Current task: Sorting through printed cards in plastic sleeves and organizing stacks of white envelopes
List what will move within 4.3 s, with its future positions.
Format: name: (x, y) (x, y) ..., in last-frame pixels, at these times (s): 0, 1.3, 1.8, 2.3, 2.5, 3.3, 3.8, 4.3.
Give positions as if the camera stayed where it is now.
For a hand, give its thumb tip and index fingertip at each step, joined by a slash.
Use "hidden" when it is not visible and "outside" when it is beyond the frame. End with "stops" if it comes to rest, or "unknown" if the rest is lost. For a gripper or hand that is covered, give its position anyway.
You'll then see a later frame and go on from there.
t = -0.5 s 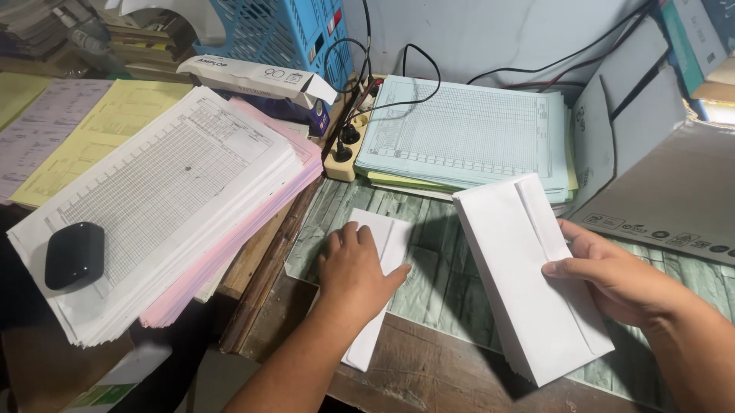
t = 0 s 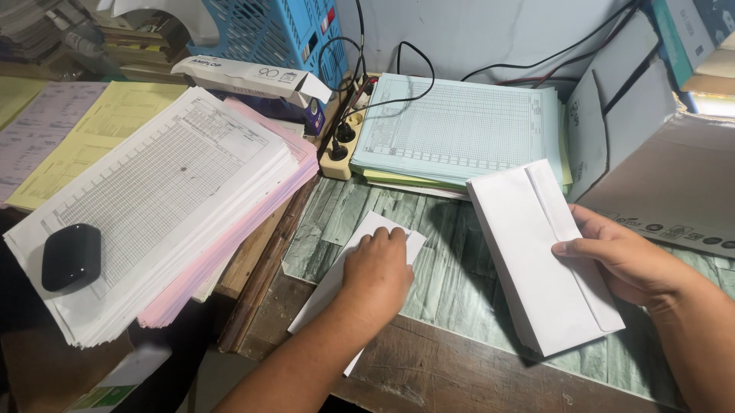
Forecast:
stack of white envelopes: (542, 257) (493, 261) (510, 241) (543, 229) (550, 253) (529, 219) (511, 246) (508, 246)
single white envelope: (358, 287) (435, 248) (460, 223) hidden hidden hidden hidden hidden
left hand: (408, 271)/(398, 245) (452, 221)/(453, 195) (443, 209)/(425, 188) (496, 264)/(475, 206) (509, 274)/(505, 222) (502, 221)/(479, 202) (276, 100)/(280, 68) (262, 94)/(280, 67)
right hand: (557, 251)/(539, 214) (510, 266)/(507, 245) (530, 255)/(530, 228) (547, 266)/(564, 241) (540, 262)/(566, 226) (525, 246)/(529, 217) (522, 243)/(516, 222) (520, 240)/(510, 222)

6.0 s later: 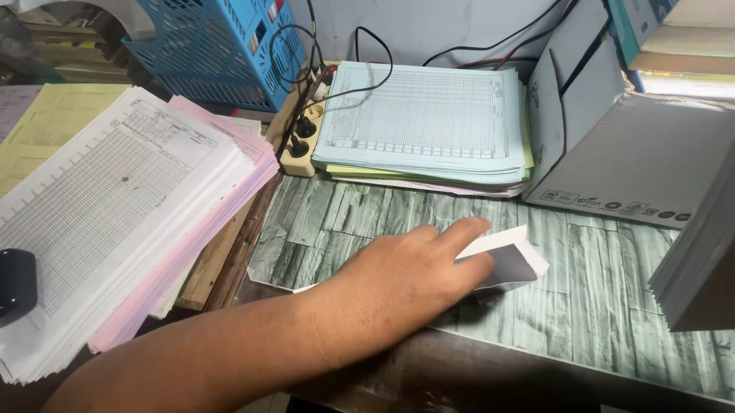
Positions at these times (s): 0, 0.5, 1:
white and purple envelope box: (442, 273) (411, 283) (423, 296)
left hand: (447, 279)/(467, 266) (444, 339)/(443, 238) (399, 352)/(421, 255)

